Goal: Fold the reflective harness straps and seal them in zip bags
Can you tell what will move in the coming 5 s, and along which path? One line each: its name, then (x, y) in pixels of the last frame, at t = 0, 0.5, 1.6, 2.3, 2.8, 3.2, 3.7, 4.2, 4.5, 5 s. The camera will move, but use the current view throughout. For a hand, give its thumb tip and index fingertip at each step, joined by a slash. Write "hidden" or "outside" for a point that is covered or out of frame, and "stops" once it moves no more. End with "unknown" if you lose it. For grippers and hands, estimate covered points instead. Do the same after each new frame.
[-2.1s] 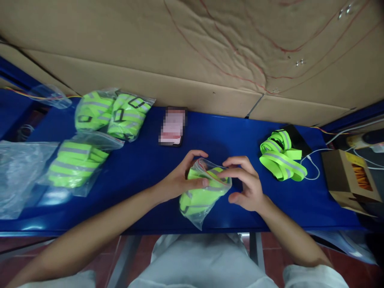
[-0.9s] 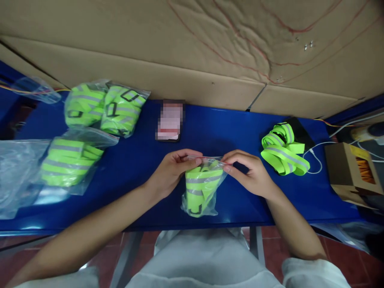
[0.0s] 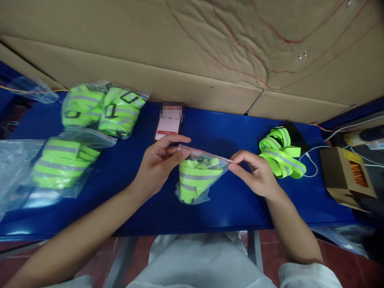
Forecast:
zip bag with folded neon harness: (200, 176) (200, 183) (196, 187) (200, 188) (200, 189) (200, 189) (201, 192) (202, 194) (202, 195) (204, 199)
left hand: (191, 152)/(190, 142) (204, 174)/(205, 148) (208, 178)/(200, 154) (211, 178)/(211, 165) (212, 179)/(214, 168) (213, 181)/(213, 169) (213, 185)/(213, 172) (215, 188)/(214, 169) (216, 191)/(216, 169) (216, 190)/(218, 170)
right hand: (229, 166)/(232, 169) (223, 169)/(226, 173) (215, 172)/(215, 166) (217, 173)/(218, 171) (218, 171)/(223, 175) (218, 172)/(223, 176) (216, 174)/(220, 179) (214, 175)/(217, 177) (213, 176)/(213, 175) (212, 178)/(215, 181)

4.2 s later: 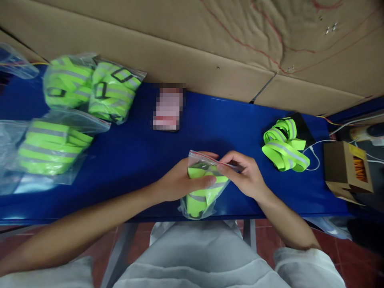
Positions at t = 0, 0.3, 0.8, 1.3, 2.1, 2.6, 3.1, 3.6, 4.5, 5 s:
zip bag with folded neon harness: (204, 185) (203, 186) (206, 190) (206, 182) (204, 186) (205, 186) (204, 191) (203, 195) (212, 159) (211, 136)
left hand: (218, 179)/(217, 159) (218, 182)/(219, 159) (219, 182)/(220, 160) (204, 151)/(198, 156) (210, 158)/(209, 163) (208, 157)/(204, 160) (211, 166)/(207, 169) (213, 170)/(210, 172) (202, 146)/(201, 130) (200, 155)/(191, 119)
right hand: (216, 165)/(219, 168) (216, 166)/(216, 166) (215, 169)/(217, 172) (219, 161)/(221, 164) (218, 167)/(220, 169) (219, 165)/(221, 168) (215, 170)/(217, 171) (213, 171)/(216, 173) (237, 140)/(234, 146) (242, 134)/(235, 140)

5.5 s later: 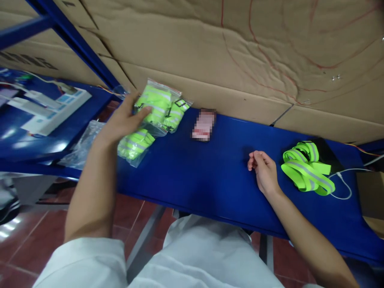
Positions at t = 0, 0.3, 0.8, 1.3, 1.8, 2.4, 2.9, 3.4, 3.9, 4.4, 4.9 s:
zip bag with folded neon harness: (185, 121) (154, 105) stops
empty clear zip bag: (84, 146) (84, 146) (91, 130) (225, 148) (228, 175) (233, 148) (225, 162) (166, 148) (168, 153) stops
neon reflective harness with black buckle: (306, 168) (306, 168) (306, 168) (306, 168) (306, 168) (306, 168) (306, 168) (301, 163) (281, 165) (250, 175) (253, 176)
right hand: (255, 151)/(250, 156) (253, 151)/(249, 157) (250, 153)/(245, 159) (242, 159)/(236, 164) (236, 173)/(240, 176) (253, 160)/(259, 162) (245, 166)/(242, 169) (289, 164)/(309, 152) (274, 181)/(267, 175) (240, 209)/(234, 205) (255, 166)/(259, 154)

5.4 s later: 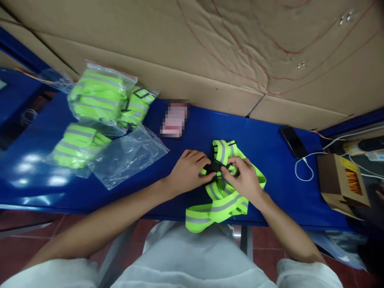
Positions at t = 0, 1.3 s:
neon reflective harness with black buckle: (223, 184) (217, 189)
right hand: (224, 167)/(228, 166) (230, 161)/(234, 161)

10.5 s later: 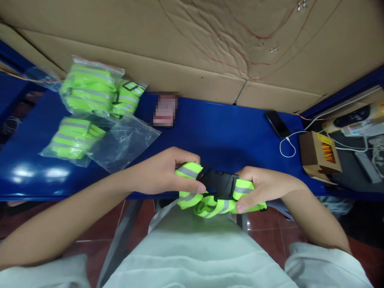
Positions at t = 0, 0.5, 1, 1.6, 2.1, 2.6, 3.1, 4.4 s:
neon reflective harness with black buckle: (217, 192) (224, 175) (209, 161) (215, 158) (199, 162) (205, 161) (207, 156) (204, 158)
left hand: (210, 191)/(187, 183) (210, 179)/(212, 166) (205, 134)/(194, 117) (201, 152)/(206, 133) (191, 132)/(194, 122) (200, 130)/(209, 140) (210, 141)/(213, 145) (211, 150)/(212, 148)
right hand: (239, 215)/(235, 208) (256, 180)/(238, 166) (214, 128)/(213, 127) (229, 120)/(225, 124) (208, 144)/(207, 130) (217, 130)/(214, 138) (217, 131)/(216, 136) (213, 137)/(206, 140)

